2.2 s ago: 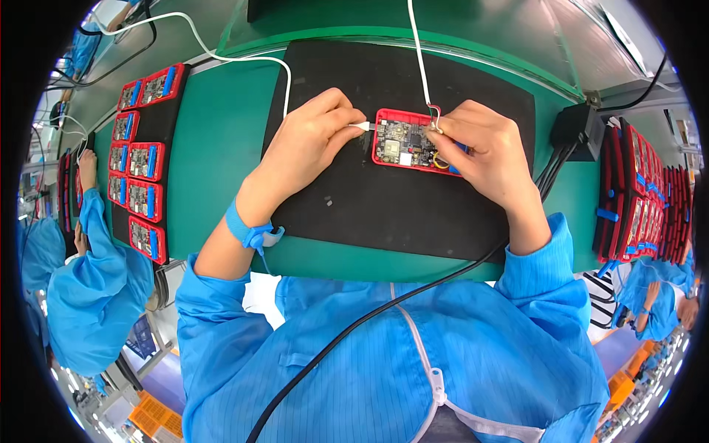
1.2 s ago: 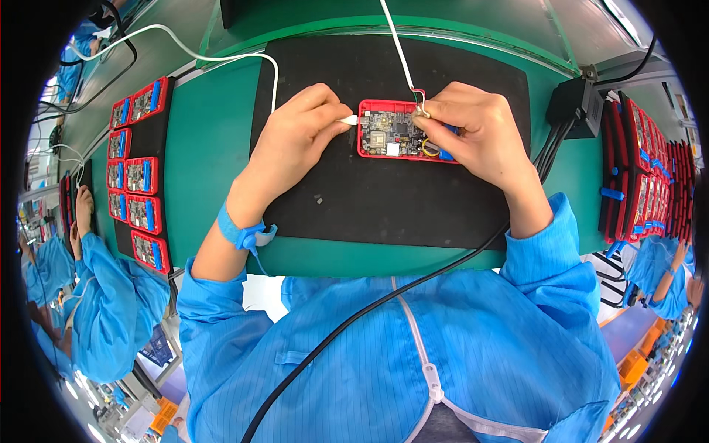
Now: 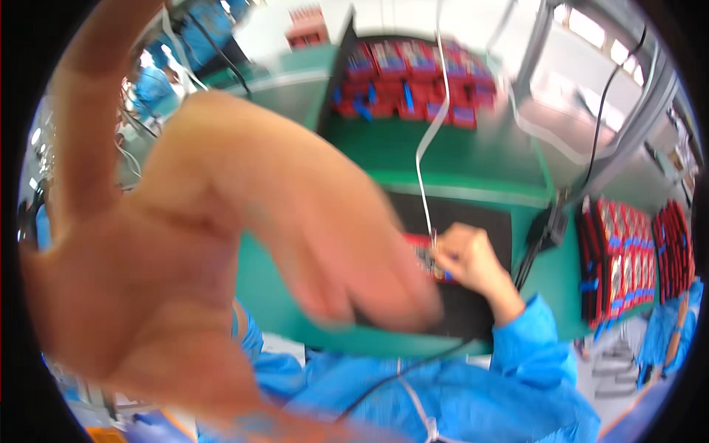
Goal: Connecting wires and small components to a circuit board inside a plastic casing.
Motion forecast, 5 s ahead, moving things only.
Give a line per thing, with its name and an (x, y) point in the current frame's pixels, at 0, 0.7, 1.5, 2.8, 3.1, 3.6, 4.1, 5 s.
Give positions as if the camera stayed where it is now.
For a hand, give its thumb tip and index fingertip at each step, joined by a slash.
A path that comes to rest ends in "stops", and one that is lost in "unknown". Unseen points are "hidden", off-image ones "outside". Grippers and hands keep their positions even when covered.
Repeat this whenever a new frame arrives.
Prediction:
right hand: (435, 252)/(442, 254) (432, 251)/(435, 247) stops

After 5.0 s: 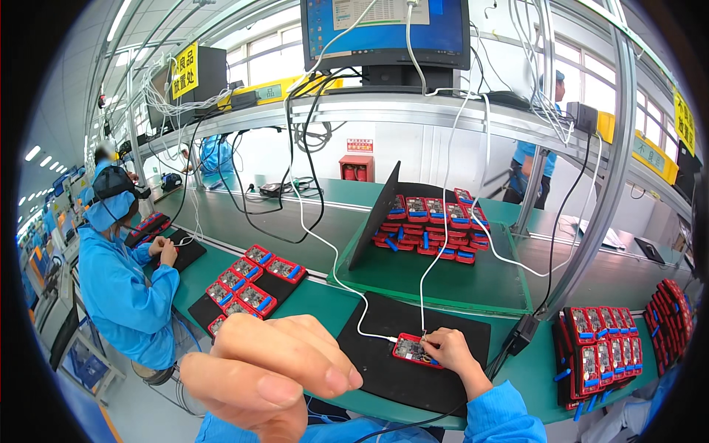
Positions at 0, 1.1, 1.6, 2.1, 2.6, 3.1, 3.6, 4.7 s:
red casing with circuit board: (418, 351) (418, 351) (418, 351) (418, 351) (428, 341) (444, 190) (451, 198) (444, 196)
white cable with test probes: hidden (425, 333) (425, 338) (441, 331) (471, 316) (465, 320) (459, 319) (458, 320)
left hand: outside/(264, 374) (386, 311)/(391, 276) (388, 347)/(396, 337) (392, 350)/(397, 345) (410, 355)/(427, 324) (439, 188)/(440, 178) (432, 189)/(442, 184) (446, 202)/(449, 198)

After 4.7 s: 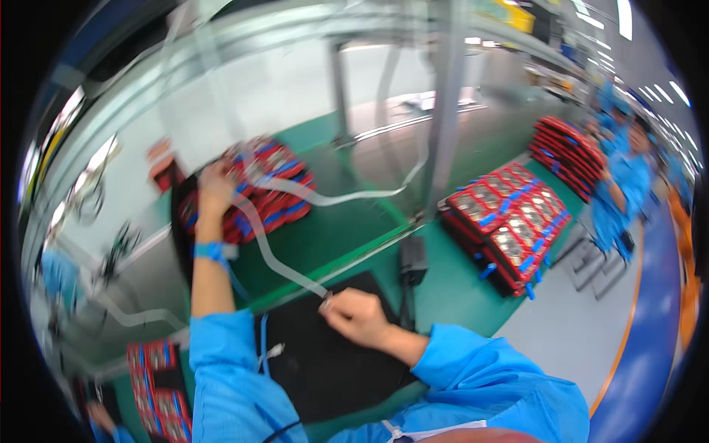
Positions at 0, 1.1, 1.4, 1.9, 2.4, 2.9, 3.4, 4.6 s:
red casing with circuit board: hidden outside outside (310, 352) (320, 357) stops
white cable with test probes: (328, 299) (325, 298) (326, 304) (327, 288) (328, 311) (320, 326) (314, 330) (311, 332)
left hand: (236, 170)/(238, 162) outside outside/(176, 442) (330, 363)/(326, 346) (325, 373)/(305, 326) (311, 349)/(310, 342) stops
right hand: (330, 307)/(331, 305) (326, 308)/(323, 305) (326, 311)/(323, 309) (325, 298)/(324, 295) (327, 322)/(327, 317) (322, 337)/(320, 332) (319, 339)/(317, 334) (318, 341)/(318, 335)

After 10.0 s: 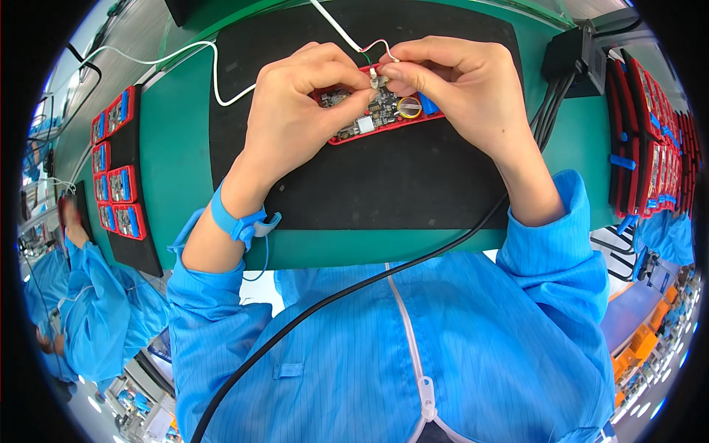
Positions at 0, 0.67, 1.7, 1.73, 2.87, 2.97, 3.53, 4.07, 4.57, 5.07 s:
right hand: (393, 65)/(386, 53) (387, 73)/(384, 58) (384, 76)/(381, 61) (384, 76)/(381, 60) (384, 74)/(381, 62) (383, 76)/(380, 63) (378, 80)/(378, 67) (376, 83)/(376, 68) (382, 78)/(379, 64) (386, 77)/(383, 62)

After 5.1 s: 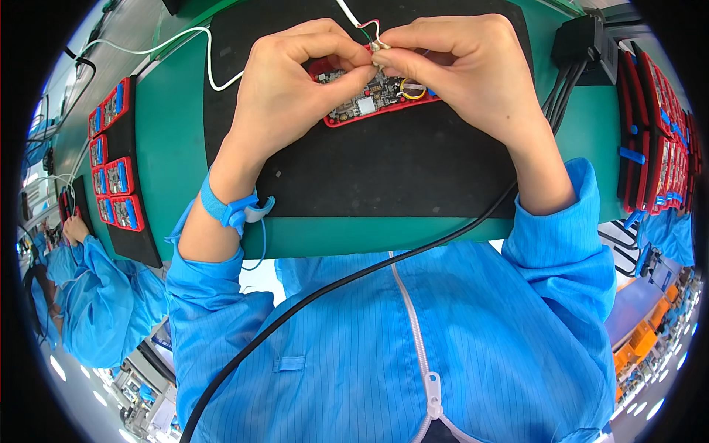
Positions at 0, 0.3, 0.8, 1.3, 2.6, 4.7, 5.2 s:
white USB cable: (237, 78) (237, 78) (237, 78) (237, 78) (237, 78) hidden (323, 79)
white cable with test probes: (374, 40) (369, 42) (366, 41) (366, 42) (364, 42) stops
right hand: (386, 57)/(382, 41) (383, 55)/(380, 39) (384, 61)/(386, 51) (385, 60)/(388, 54) (385, 59)/(385, 53) (389, 62)/(412, 60) (384, 57)/(405, 56)

